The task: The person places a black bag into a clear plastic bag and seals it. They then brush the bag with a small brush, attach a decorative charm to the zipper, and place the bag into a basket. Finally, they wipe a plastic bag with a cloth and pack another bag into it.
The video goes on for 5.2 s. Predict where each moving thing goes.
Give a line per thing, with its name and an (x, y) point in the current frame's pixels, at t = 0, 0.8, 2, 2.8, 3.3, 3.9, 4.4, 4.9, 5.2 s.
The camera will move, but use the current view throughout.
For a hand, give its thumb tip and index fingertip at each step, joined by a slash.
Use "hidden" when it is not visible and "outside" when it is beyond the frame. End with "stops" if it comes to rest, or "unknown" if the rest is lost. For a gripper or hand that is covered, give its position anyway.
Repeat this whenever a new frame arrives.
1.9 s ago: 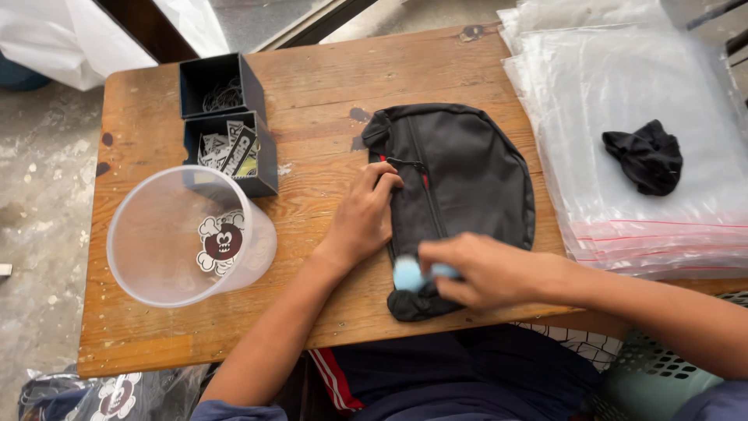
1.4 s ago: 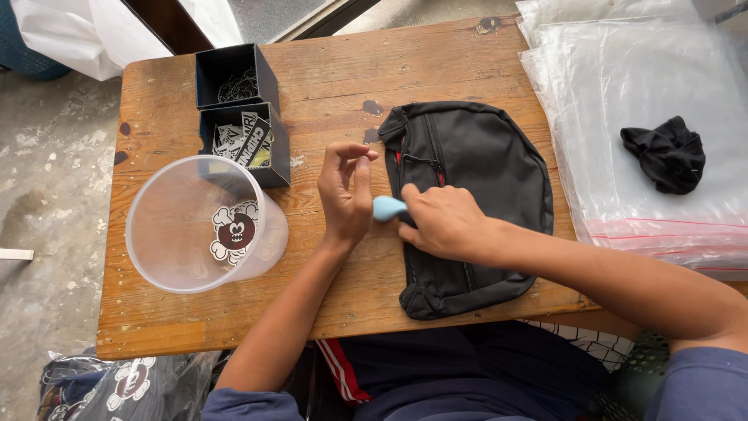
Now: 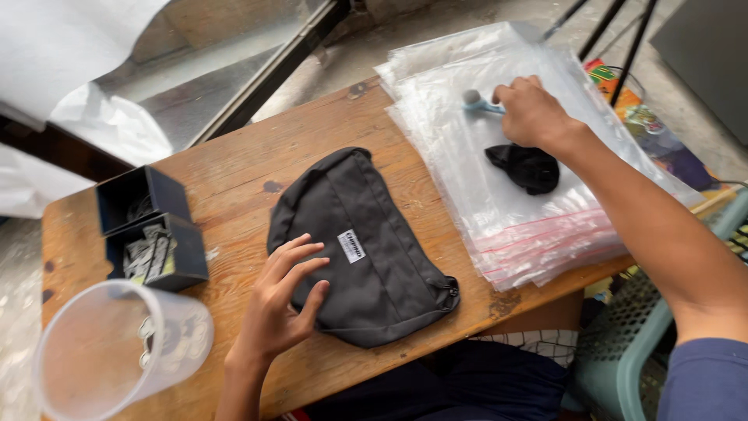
skull and crossbones charm: hidden hidden hidden (12, 392) (347, 278) (366, 278) (372, 280) stops
silver ball chain: hidden hidden hidden (116, 347) (393, 256) (404, 253) (404, 269) stops
left hand: (324, 281)/(327, 265) (14, 350)/(45, 301) outside outside (364, 270)/(362, 264) (380, 269)/(379, 264) (382, 273)/(384, 269) stops
right hand: (517, 109)/(496, 101) (120, 197)/(126, 205) (111, 381)/(124, 352) (66, 336)/(85, 327) (400, 252)/(386, 251) (413, 256)/(400, 243) (409, 262)/(401, 262) (405, 271)/(399, 272) (405, 271)/(404, 279)

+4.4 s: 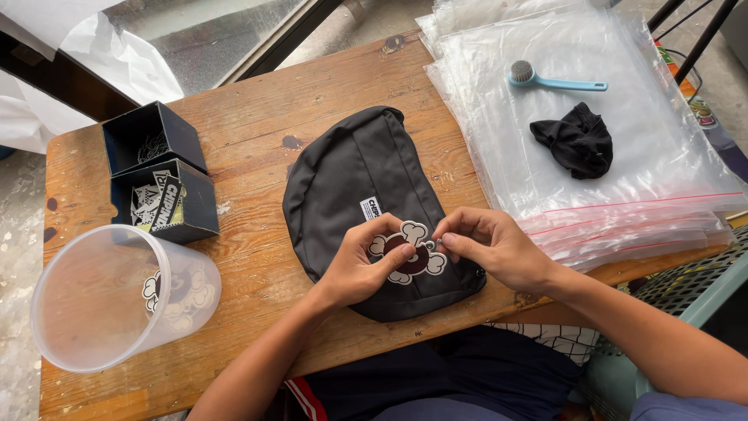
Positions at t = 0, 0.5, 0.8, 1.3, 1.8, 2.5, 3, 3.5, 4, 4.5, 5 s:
silver ball chain: (436, 244) (433, 248) (433, 249) (433, 247) (437, 247) (433, 253) (452, 248) (448, 252) (450, 245) (476, 235) (469, 238)
left hand: (414, 246)/(416, 242) (419, 248)/(422, 245) (420, 250)/(423, 244) (420, 247)/(424, 242) (420, 249)/(422, 240) (423, 250)/(424, 243) (409, 250)/(414, 244) (399, 253)/(403, 219) (436, 261)/(454, 245) (474, 243)/(473, 240) (467, 236)/(468, 236)
right hand: (443, 238)/(433, 237) (437, 246)/(430, 247) (438, 246)/(436, 254) (442, 247)/(426, 243) (448, 239)/(442, 237) (436, 256)/(429, 254) (473, 234)/(469, 239) (477, 244)/(468, 245) (471, 237)/(464, 226) (482, 237)/(477, 228) (473, 275)/(475, 264)

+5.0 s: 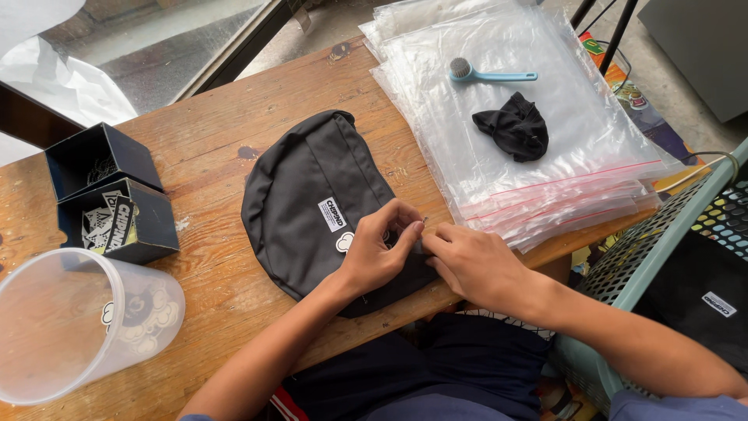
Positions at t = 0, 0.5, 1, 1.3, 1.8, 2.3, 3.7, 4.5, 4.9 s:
silver ball chain: (421, 226) (426, 232) (422, 233) (423, 235) (420, 239) (425, 239) (406, 240) (409, 239) (403, 240)
left hand: (419, 224)/(420, 223) (420, 230)/(421, 231) (415, 235)/(414, 241) (417, 241)/(417, 247) (428, 246)/(427, 239) (423, 241)/(427, 240) (391, 210)/(395, 193) (392, 240)/(388, 238) (373, 244)/(372, 240)
right hand: (432, 261)/(433, 251) (443, 221)/(444, 225) (439, 223)/(440, 227) (436, 224)/(437, 226) (428, 230)/(426, 228) (431, 248)/(435, 239) (427, 244)/(431, 248) (427, 232)/(426, 231) (424, 232)/(421, 230)

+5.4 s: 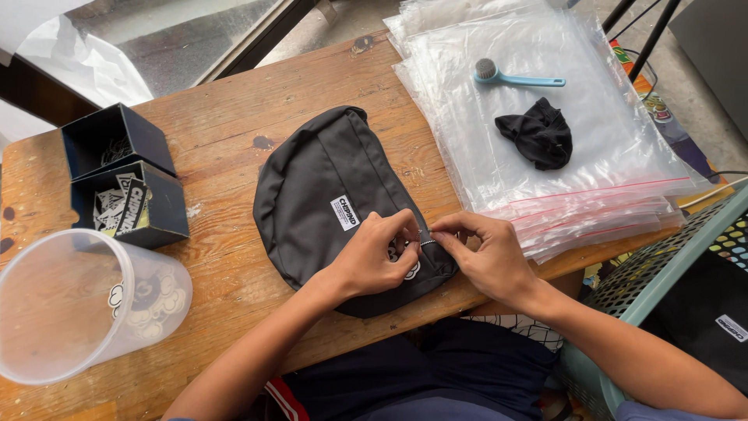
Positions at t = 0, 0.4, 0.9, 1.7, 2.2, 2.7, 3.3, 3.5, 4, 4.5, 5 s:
left hand: (418, 248)/(417, 245) (420, 248)/(423, 245) (417, 235)/(420, 236) (418, 232)/(420, 236) (416, 240)/(422, 240) (420, 238)/(418, 244) (419, 241)/(420, 245) (416, 243)/(416, 246) (411, 237)/(426, 230) (420, 242)/(419, 246) (412, 236)/(411, 242)
right hand: (439, 238)/(432, 233) (432, 235)/(427, 232) (428, 233)/(423, 232) (427, 227)/(422, 226) (431, 227)/(425, 225) (422, 241)/(419, 234) (425, 240)/(422, 244) (420, 242)/(425, 244) (426, 234)/(425, 239) (426, 235)/(429, 246) (432, 233)/(430, 234)

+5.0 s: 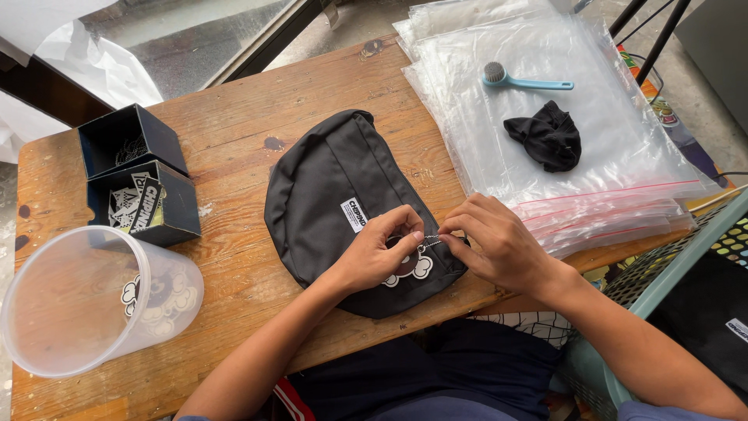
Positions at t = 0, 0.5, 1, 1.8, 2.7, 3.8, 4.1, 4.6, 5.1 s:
black zippered pouch: (355, 214) (355, 214) (355, 214) (355, 214) (355, 214) (355, 214) (355, 214) (355, 214) (341, 225)
skull and crossbones charm: (404, 258) (404, 258) (411, 256) (409, 259) (415, 257) (420, 257) (422, 259) (408, 264) (357, 282)
silver ball chain: (431, 239) (427, 239) (429, 235) (425, 234) (429, 239) (433, 236) (434, 244) (444, 261) (394, 298)
left hand: (424, 236)/(423, 242) (428, 237)/(429, 241) (427, 241)/(425, 240) (424, 237)/(426, 244) (428, 238)/(428, 244) (428, 233)/(430, 238) (426, 243)/(429, 242) (453, 347)/(461, 307) (333, 341)/(333, 326)
right hand: (444, 233)/(442, 234) (431, 238)/(434, 244) (433, 227)/(434, 244) (433, 234)/(430, 238) (435, 238)/(433, 239) (438, 238)/(443, 239) (444, 249)/(444, 247) (384, 157)/(374, 138) (357, 136)/(372, 131)

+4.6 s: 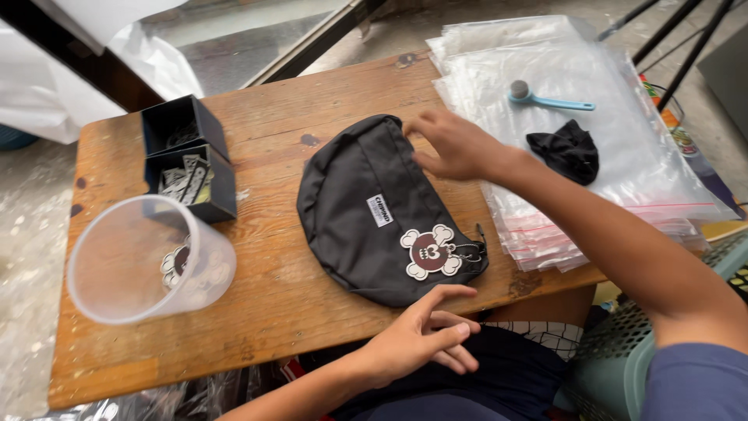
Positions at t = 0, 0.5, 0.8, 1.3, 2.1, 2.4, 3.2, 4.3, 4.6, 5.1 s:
black zippered pouch: (382, 210) (366, 218) (394, 251) outside outside (666, 420) (666, 420) (666, 420) hidden hidden
skull and crossbones charm: (430, 251) (379, 268) (351, 291) (656, 301) (657, 405) (619, 389) (619, 389) hidden hidden hidden
silver ball chain: (464, 251) (413, 284) (352, 348) (587, 316) hidden hidden hidden hidden hidden hidden
black cloth: (567, 152) (567, 152) (567, 152) (567, 152) (567, 152) (567, 152) (551, 158) (591, 159) (488, 161) (325, 207)
clear plastic zip bag: (569, 137) (569, 137) (569, 137) (569, 137) (569, 137) (569, 137) (569, 137) (407, 169) (385, 196) (389, 197)
left hand: (468, 329)/(476, 296) (356, 315)/(356, 302) (297, 310)/(288, 310) (652, 277)/(645, 260) (663, 391)/(663, 372) (641, 282)/(656, 283) (532, 216)/(542, 217) (375, 254)/(382, 262) (345, 299)/(352, 300) (297, 216)/(314, 198)
right hand: (413, 156)/(405, 137) (389, 135)/(402, 132) (480, 158)/(503, 180) outside outside outside (556, 162)/(561, 145) (585, 167)/(607, 165) (490, 165)/(495, 155) (342, 218)/(331, 199)

